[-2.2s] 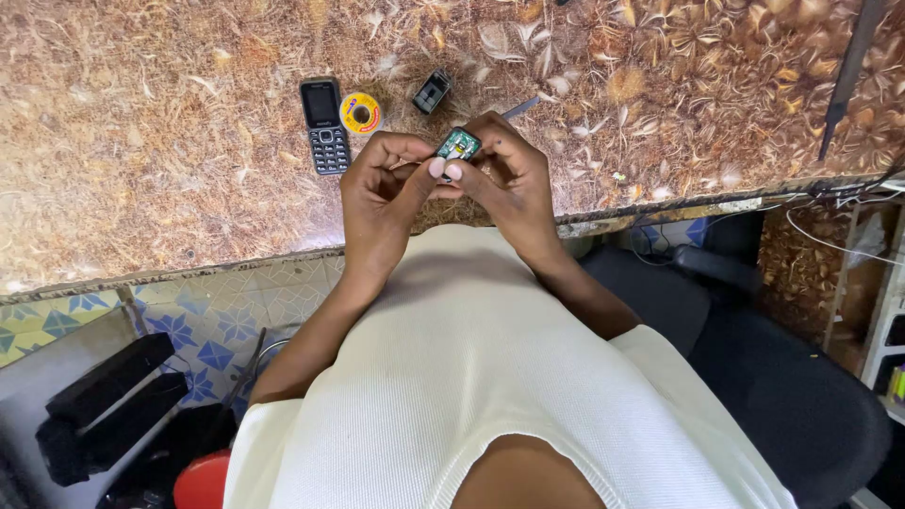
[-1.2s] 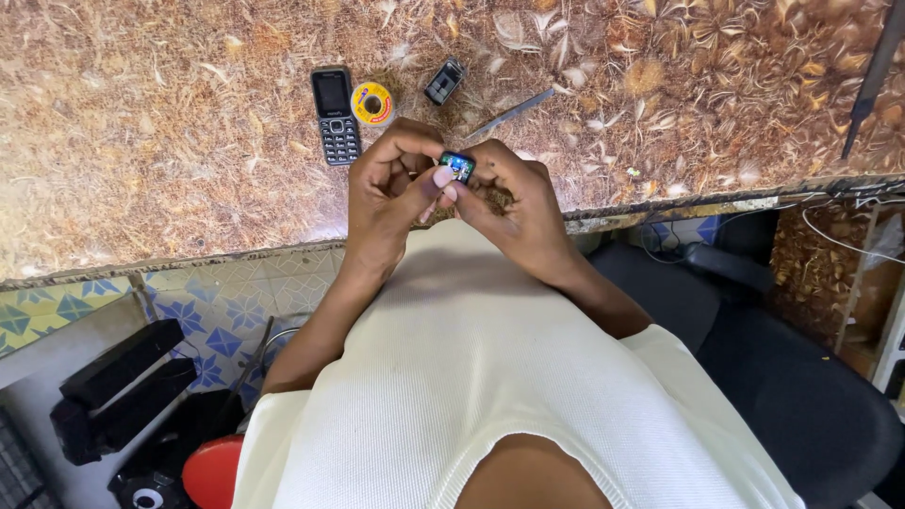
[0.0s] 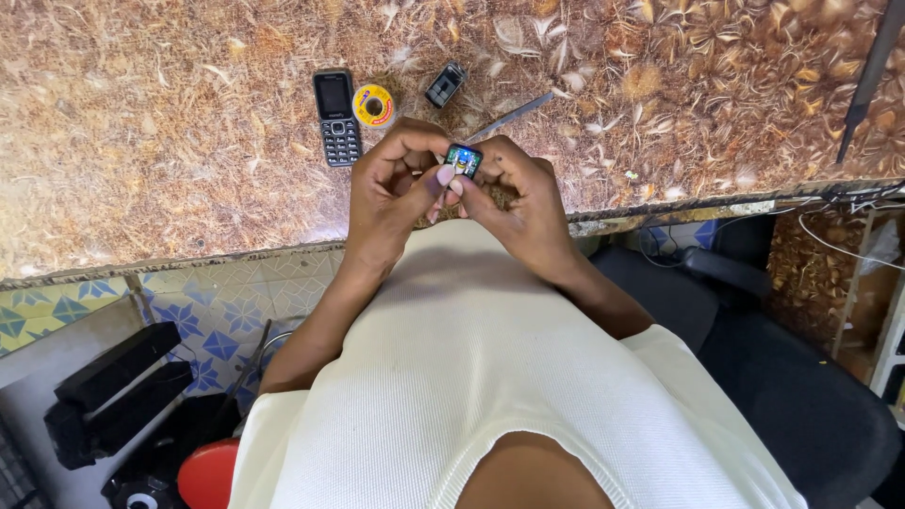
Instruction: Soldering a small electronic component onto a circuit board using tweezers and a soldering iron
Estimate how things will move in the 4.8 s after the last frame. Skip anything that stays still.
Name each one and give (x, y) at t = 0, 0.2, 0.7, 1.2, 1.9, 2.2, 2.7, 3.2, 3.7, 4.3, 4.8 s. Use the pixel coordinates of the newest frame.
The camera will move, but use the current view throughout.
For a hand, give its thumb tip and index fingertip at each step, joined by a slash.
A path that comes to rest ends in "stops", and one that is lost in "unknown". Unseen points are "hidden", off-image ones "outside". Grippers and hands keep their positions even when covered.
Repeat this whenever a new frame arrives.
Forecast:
small green circuit board: (462, 160) (462, 159) (454, 153) (441, 137) (438, 125) (437, 130) (433, 131) (432, 134) (442, 112) stops
small yellow and silver battery: (461, 165) (461, 164) (454, 158) (442, 142) hidden hidden hidden (433, 137) (435, 126) (438, 113) hidden
left hand: (447, 169)/(449, 148) (446, 169)/(448, 144) (439, 160)/(447, 131) (427, 144)/(438, 127) (447, 137)/(437, 125) (443, 132)/(434, 127) (423, 122)/(431, 119) (420, 121)/(431, 130) (431, 119)/(429, 115) (425, 118)/(429, 108) (423, 114)/(430, 110)
right hand: (460, 181)/(460, 174) (464, 182)/(462, 173) (464, 166)/(452, 168) (454, 157)/(456, 141) (458, 147)/(456, 117) (459, 140)/(445, 114) (450, 135)/(435, 112) (450, 136)/(444, 118) (455, 126)/(454, 105) (450, 122)/(452, 101) (437, 125)/(440, 93)

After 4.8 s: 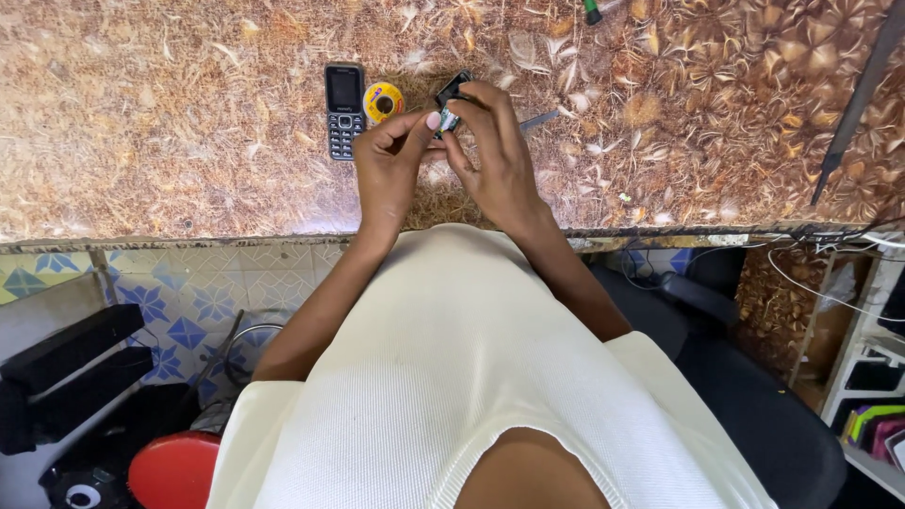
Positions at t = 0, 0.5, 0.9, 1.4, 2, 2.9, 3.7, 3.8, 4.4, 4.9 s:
small green circuit board: (447, 120) (447, 111) (447, 110) (446, 113) (438, 101) (444, 112) (452, 118) (452, 118) (464, 90) (469, 76)
black plastic remote casing: (438, 130) (441, 124) (442, 123) (440, 121) (433, 106) (439, 112) (443, 114) (443, 114) (444, 88) (442, 82)
left hand: (435, 120)/(442, 116) (435, 129)/(442, 113) (435, 126)/(439, 111) (434, 126)/(439, 113) (429, 120)/(429, 99) (438, 126)/(434, 112) (447, 136)/(441, 99) (443, 133)/(439, 100) (462, 100)/(456, 71) (460, 84)/(461, 65)
right hand: (446, 132)/(453, 101) (449, 132)/(452, 111) (450, 130)/(450, 113) (452, 131)/(450, 112) (444, 122)/(451, 95) (455, 111)/(460, 108) (456, 123)/(461, 120) (461, 121)/(463, 120) (476, 83)/(473, 73) (470, 85)/(471, 77)

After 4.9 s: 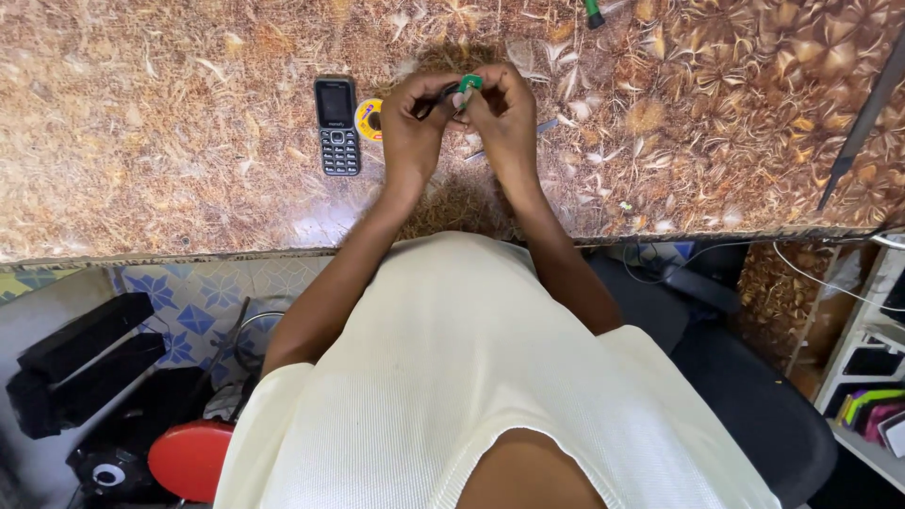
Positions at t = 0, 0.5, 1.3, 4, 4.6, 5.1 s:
small green circuit board: (470, 86) (462, 79) (476, 4) (470, 13) stops
black plastic remote casing: (441, 95) (437, 84) outside outside outside outside
small yellow and silver battery: hidden (466, 86) (529, 6) hidden outside outside
yellow solder wire spool: (372, 120) (372, 120) (372, 120) (372, 120) (394, 113) (418, 32)
soldering iron with grey and black handle: hidden hidden hidden hidden (787, 47) outside
left hand: (460, 96)/(461, 78) (455, 87)/(455, 66) (470, 8)/outside (425, 2)/outside (409, 120)/(389, 81) (439, 24)/(420, 10)
right hand: (470, 94)/(472, 88) (472, 95)/(469, 72) (512, 33)/(517, 14) outside (832, 62)/(834, 33) outside

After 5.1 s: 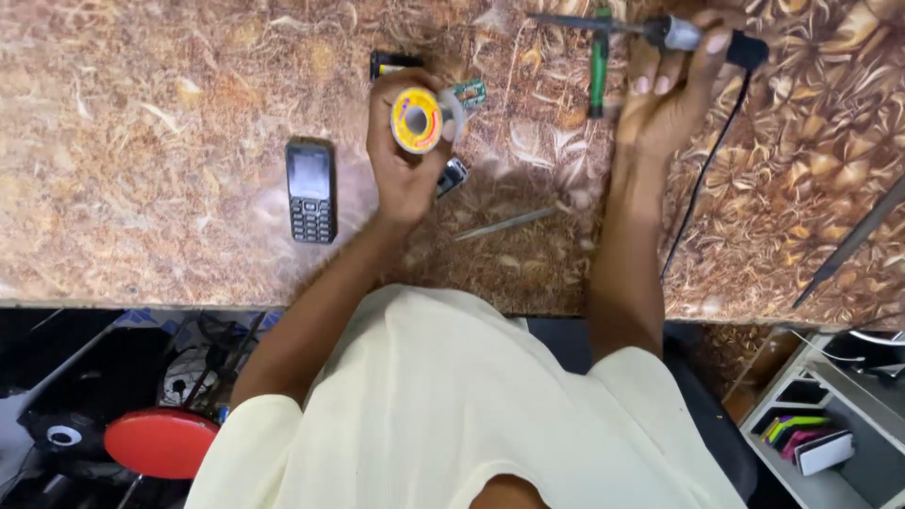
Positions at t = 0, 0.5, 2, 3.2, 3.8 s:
yellow solder wire spool: (417, 120) (434, 86) outside (547, 0) (547, 6)
soldering iron with grey and black handle: (673, 34) (700, 62) (720, 44) (690, 49) (687, 48)
left hand: (446, 119)/(424, 92) (466, 96)/(446, 50) outside (517, 8)/(485, 1) (515, 12)/(477, 6)
right hand: (722, 42)/(714, 24) (771, 34)/(738, 45) (783, 33)/(751, 26) (741, 14)/(748, 33) (736, 15)/(743, 32)

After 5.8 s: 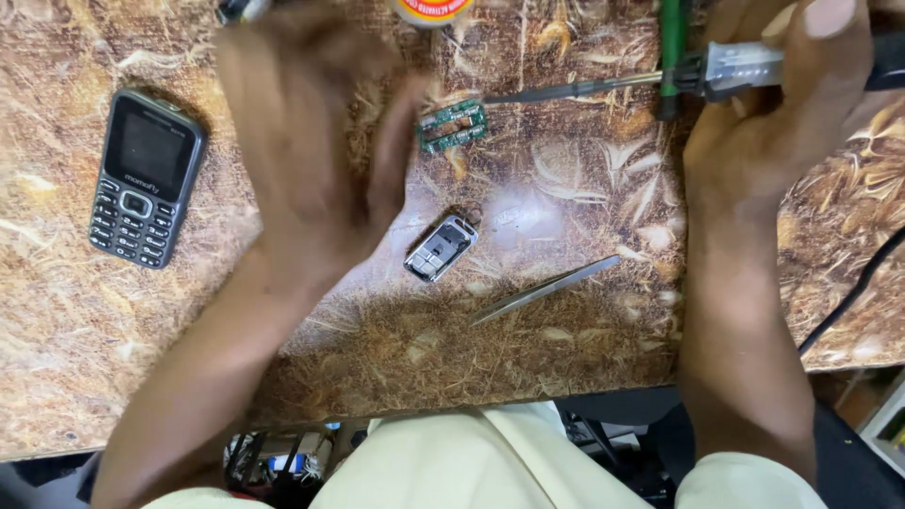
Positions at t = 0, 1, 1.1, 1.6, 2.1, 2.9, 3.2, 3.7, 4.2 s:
soldering iron with grey and black handle: (714, 71) (695, 78) (694, 77) (692, 69) (692, 64) (690, 68) (689, 64) stops
left hand: (420, 78)/(366, 54) (436, 159)/(419, 111) (437, 157)/(420, 109) (437, 159)/(420, 112) (435, 156)/(421, 107) stops
right hand: (810, 21)/(801, 17) (819, 54)/(753, 48) (803, 25)/(755, 69) (813, 21)/(743, 77) (820, 26)/(756, 77) (807, 24)/(746, 82) (806, 5)/(739, 67) outside/(751, 23) outside/(750, 24)

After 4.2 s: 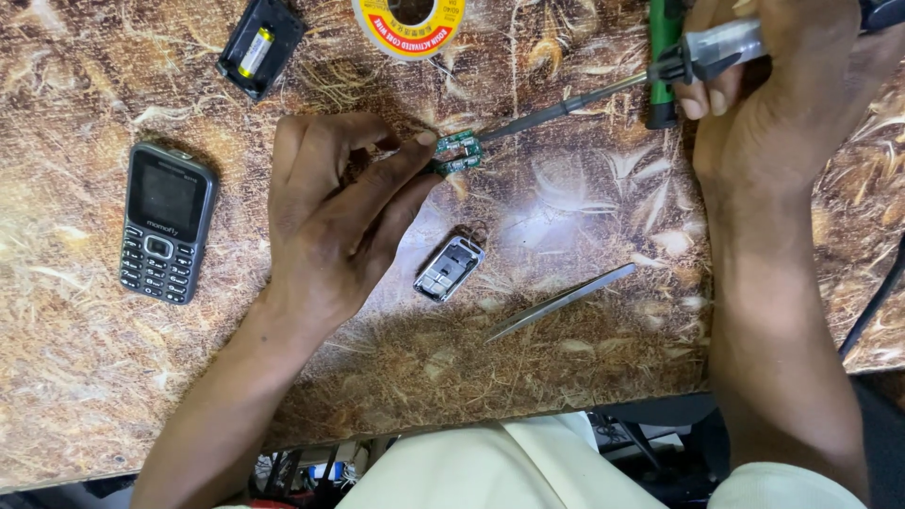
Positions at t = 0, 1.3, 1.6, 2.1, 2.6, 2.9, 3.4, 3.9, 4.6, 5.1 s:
soldering iron with grey and black handle: (689, 58) (690, 58) (689, 56) (690, 56) (692, 56) (700, 54) (696, 79) (688, 77) (683, 76) (684, 71)
left hand: (439, 181)/(424, 134) (440, 180)/(425, 138) (439, 178)/(422, 133) (438, 179)/(423, 136) (440, 180)/(422, 139) (441, 181)/(422, 141) (420, 163)/(421, 130) stops
right hand: outside/(756, 17) outside/(760, 6) outside/(754, 33) outside/(761, 34) outside/(774, 8) outside/(751, 24) (809, 1)/(750, 79) (793, 10)/(751, 87) outside/(733, 53) outside/(728, 62)

